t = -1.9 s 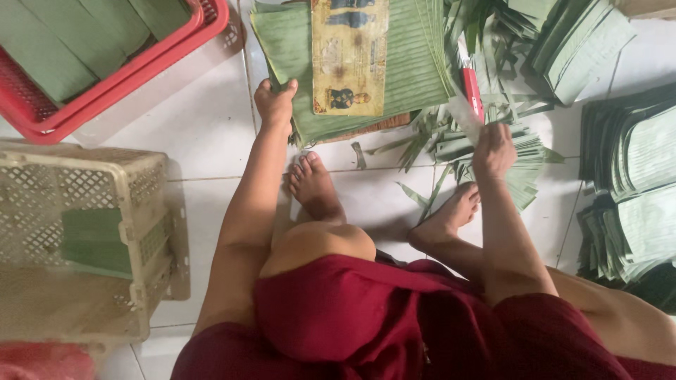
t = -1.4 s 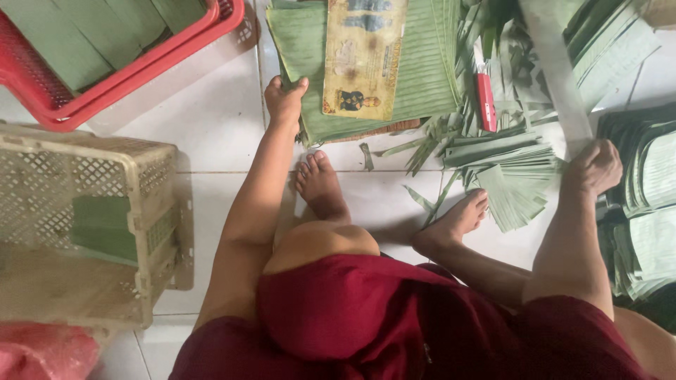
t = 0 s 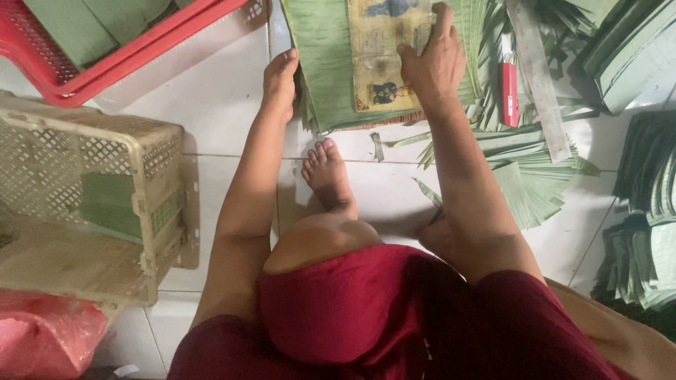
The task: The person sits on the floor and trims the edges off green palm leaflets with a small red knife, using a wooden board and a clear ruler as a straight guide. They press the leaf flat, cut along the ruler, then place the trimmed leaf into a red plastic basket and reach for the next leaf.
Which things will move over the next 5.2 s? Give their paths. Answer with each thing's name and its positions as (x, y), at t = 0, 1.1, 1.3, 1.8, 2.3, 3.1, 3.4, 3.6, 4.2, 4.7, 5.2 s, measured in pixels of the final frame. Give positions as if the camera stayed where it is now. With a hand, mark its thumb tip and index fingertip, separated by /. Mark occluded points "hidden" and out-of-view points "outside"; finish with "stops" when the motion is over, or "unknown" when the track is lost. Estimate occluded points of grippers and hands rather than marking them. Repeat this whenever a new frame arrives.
long ruler: (537, 76) (537, 76) (537, 76) (537, 76) (537, 76) outside outside outside (579, 69) stops
red utility knife: (508, 88) (508, 88) (508, 88) (508, 88) (508, 88) (508, 88) (508, 88) (508, 88) (513, 64) (543, 56) (434, 7)
yellow printed template card: (389, 46) (378, 38) (376, 30) (381, 31) stops
stack of large green leaf sheets: (375, 55) (367, 47) (367, 42) (378, 38) stops
left hand: (295, 46)/(303, 48) (298, 55)/(297, 53) (297, 49)/(295, 51) (381, 73)/(389, 3) (389, 86)/(394, 10) (383, 84)/(383, 8) (379, 85)/(384, 5) (379, 92)/(388, 6) (385, 90)/(396, 6) unknown
right hand: (403, 50)/(437, 8) (405, 39)/(442, 18) (394, 36)/(433, 12) (400, 34)/(429, 14) (540, 71)/(558, 50) (422, 5)/outside outside (494, 8)/outside (503, 102)/(532, 60) (552, 67)/(584, 54) (438, 21)/(458, 1)

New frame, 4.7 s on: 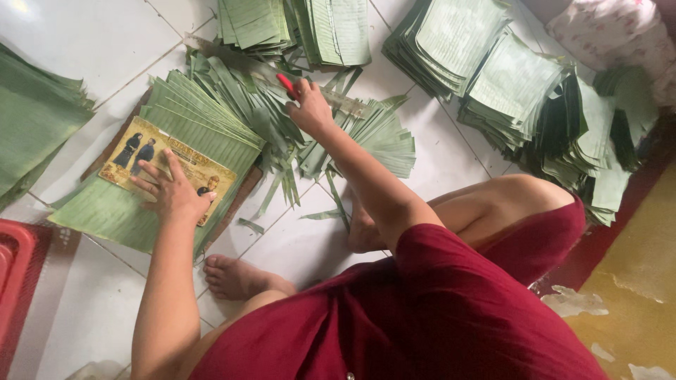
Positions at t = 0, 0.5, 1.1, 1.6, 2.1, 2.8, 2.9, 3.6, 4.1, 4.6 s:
red utility knife: (288, 87) (186, 128) (212, 103) (214, 131) (212, 128) (212, 127) (212, 127) (217, 129) stops
yellow printed template card: (168, 171) (168, 171) (168, 171) (168, 171) (168, 171) (168, 171) (168, 171) (175, 178) (171, 182) (158, 187)
right hand: (283, 98)/(291, 77) (178, 145)/(180, 123) (200, 128)/(200, 128) (206, 155)/(211, 140) (208, 155)/(209, 139) (206, 155)/(212, 145) (207, 154)/(213, 145) (209, 154)/(214, 141) (206, 152)/(213, 144) (205, 154)/(212, 151)

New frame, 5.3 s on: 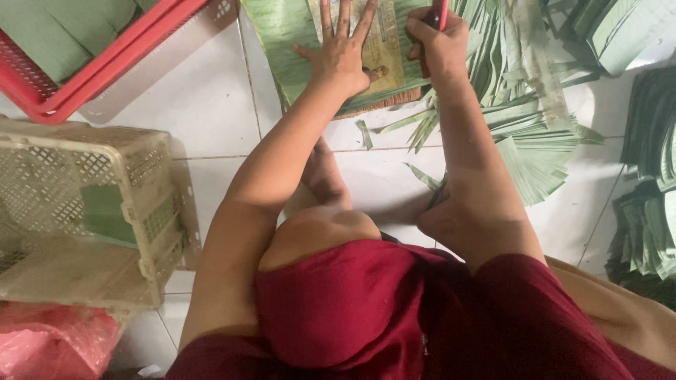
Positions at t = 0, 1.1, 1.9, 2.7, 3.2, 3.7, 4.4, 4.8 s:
red utility knife: (441, 15) (403, 9) hidden (409, 5) (400, 4) stops
left hand: (373, 78)/(374, 1) (373, 81)/outside (369, 83)/(370, 1) (372, 83)/(371, 0) (373, 82)/outside (365, 90)/(373, 0) (369, 89)/(372, 0) (368, 85)/outside
right hand: (414, 23)/(414, 23) (396, 20)/(405, 10) outside (399, 20)/(410, 6) (390, 22)/(405, 12) (388, 22)/(405, 9) (394, 22)/(412, 3) (393, 21)/(409, 8)

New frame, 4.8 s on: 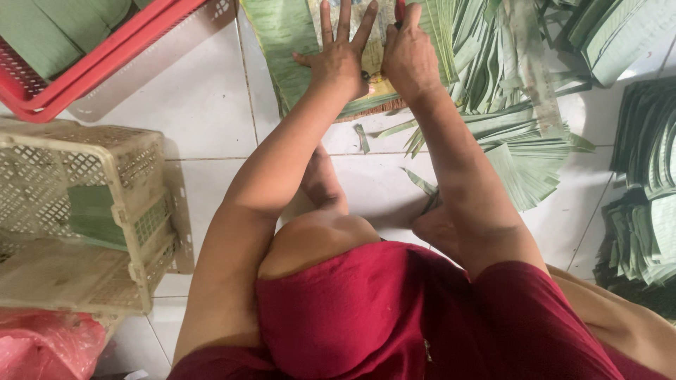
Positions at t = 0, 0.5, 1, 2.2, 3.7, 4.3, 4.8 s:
red utility knife: (400, 12) (399, 14) hidden (408, 132) hidden (406, 108) (420, 148)
left hand: (366, 89)/(375, 3) (368, 91)/(375, 4) (362, 92)/(367, 17) (360, 95)/(361, 30) (362, 90)/(367, 9) (362, 91)/(363, 19) (363, 91)/(368, 9)
right hand: (393, 26)/(408, 14) (391, 27)/(406, 9) (385, 28)/(386, 32) (400, 146)/(410, 135) (384, 22)/(382, 23) (401, 125)/(413, 108) (415, 161)/(427, 153)

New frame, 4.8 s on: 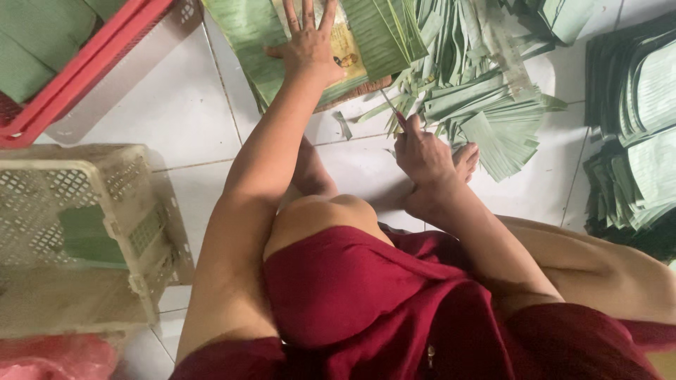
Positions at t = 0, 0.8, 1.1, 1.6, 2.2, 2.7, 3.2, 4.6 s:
red utility knife: (402, 121) outside outside outside (382, 38) (408, 115) (387, 8) hidden
bunch of green leaf offcuts: (387, 34) (387, 34) (387, 34) (387, 34) (387, 34) (406, 20) (395, 7) (423, 7)
narrow green leaf strip: hidden hidden hidden hidden hidden (393, 74) (378, 108) (378, 108)
left hand: (340, 75)/outside (335, 69)/outside (337, 66)/outside (341, 71)/outside (342, 75)/outside (342, 72)/(328, 8) (343, 75)/outside (345, 70)/outside
right hand: (399, 135)/(410, 125) (348, 13)/(355, 14) (369, 3)/outside outside (376, 55)/(385, 51) (401, 129)/(411, 121) (373, 54)/(394, 15) outside

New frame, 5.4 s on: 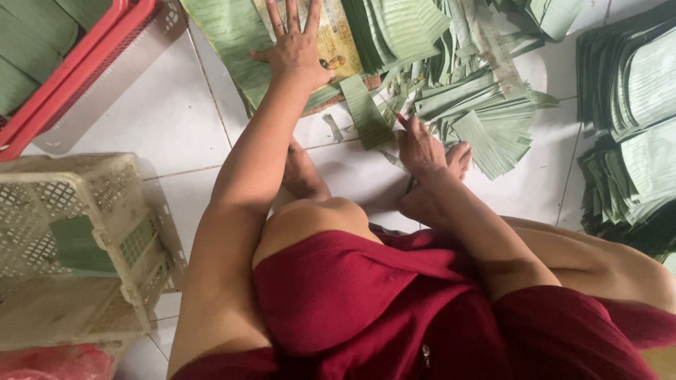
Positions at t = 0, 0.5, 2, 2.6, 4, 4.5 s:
red utility knife: (404, 122) (421, 122) stops
bunch of green leaf offcuts: (396, 26) (396, 26) outside outside outside outside
right hand: (399, 133)/(406, 120) (368, 118)/(372, 103) (373, 6)/outside (365, 10)/outside outside outside

